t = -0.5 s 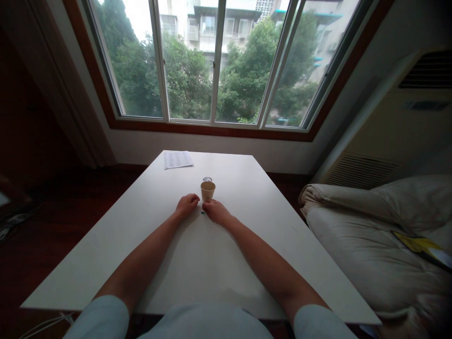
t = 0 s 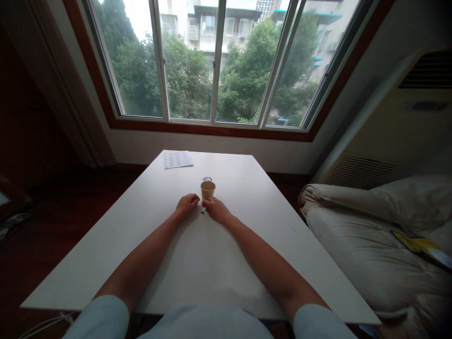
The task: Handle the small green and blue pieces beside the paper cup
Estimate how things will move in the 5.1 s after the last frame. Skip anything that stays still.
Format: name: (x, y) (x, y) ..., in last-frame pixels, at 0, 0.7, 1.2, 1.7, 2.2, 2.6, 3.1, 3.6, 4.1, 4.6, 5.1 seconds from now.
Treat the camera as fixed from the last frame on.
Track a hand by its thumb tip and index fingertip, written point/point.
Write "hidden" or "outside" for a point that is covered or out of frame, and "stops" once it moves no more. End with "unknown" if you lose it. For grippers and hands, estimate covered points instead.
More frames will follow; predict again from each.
left hand: (197, 201)/(200, 201) (198, 201)/(200, 201) (198, 202)/(200, 202) (198, 202)/(200, 202) (198, 202)/(200, 203) (198, 202)/(201, 203) (204, 209)/(205, 210) (207, 217)/(205, 215) (206, 213)/(206, 215) stops
right hand: (209, 208)/(204, 208) (215, 189)/(211, 189) (215, 188)/(211, 189) (215, 190)/(211, 190) (213, 187)/(210, 189) (213, 189)/(209, 189) (224, 192)/(218, 190) (225, 193)/(221, 192) stops

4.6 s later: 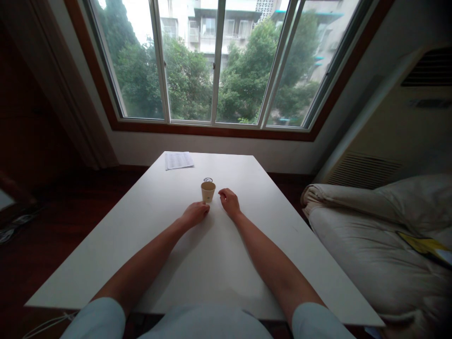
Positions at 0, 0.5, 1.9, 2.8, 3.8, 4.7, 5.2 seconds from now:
left hand: (206, 212)/(207, 215) (206, 211)/(206, 215) (204, 199)/(204, 200) (205, 178)/(204, 178) (197, 190)/(200, 188) (208, 198)/(207, 192) (208, 199)/(207, 193)
right hand: (224, 195)/(219, 195) (223, 195)/(219, 195) (223, 196)/(218, 196) (222, 197)/(218, 196) (220, 197)/(217, 195) (214, 200)/(214, 195) (213, 200)/(214, 194)

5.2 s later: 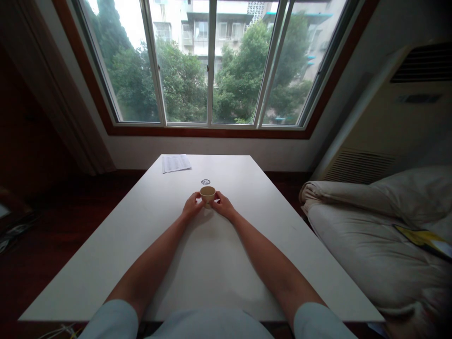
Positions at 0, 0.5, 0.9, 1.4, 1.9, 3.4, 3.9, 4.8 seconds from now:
brown paper cup: (208, 196) (208, 196) (208, 196) (208, 195) (208, 195) (209, 194) (216, 193) (235, 186)
right hand: (210, 202)/(211, 195) (211, 203)/(212, 196) (211, 203)/(212, 197) (211, 202)/(212, 196) (211, 203)/(211, 197) (212, 202)/(213, 197) (215, 198)/(220, 193) (237, 192)/(241, 189)

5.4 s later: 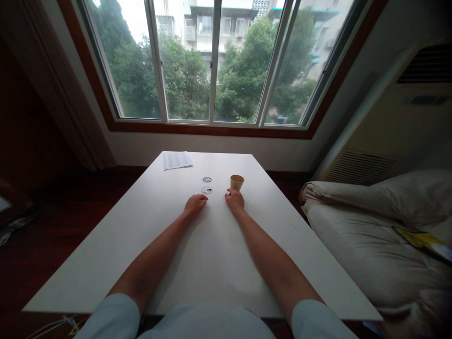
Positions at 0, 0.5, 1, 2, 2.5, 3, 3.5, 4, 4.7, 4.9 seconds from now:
brown paper cup: (237, 184) (237, 184) (234, 184) (227, 184) stops
left hand: (205, 201)/(208, 200) (205, 201)/(207, 200) (204, 201)/(207, 201) (206, 205)/(209, 202) (206, 209)/(205, 199) (209, 213)/(207, 199) (208, 216)/(208, 201) unknown

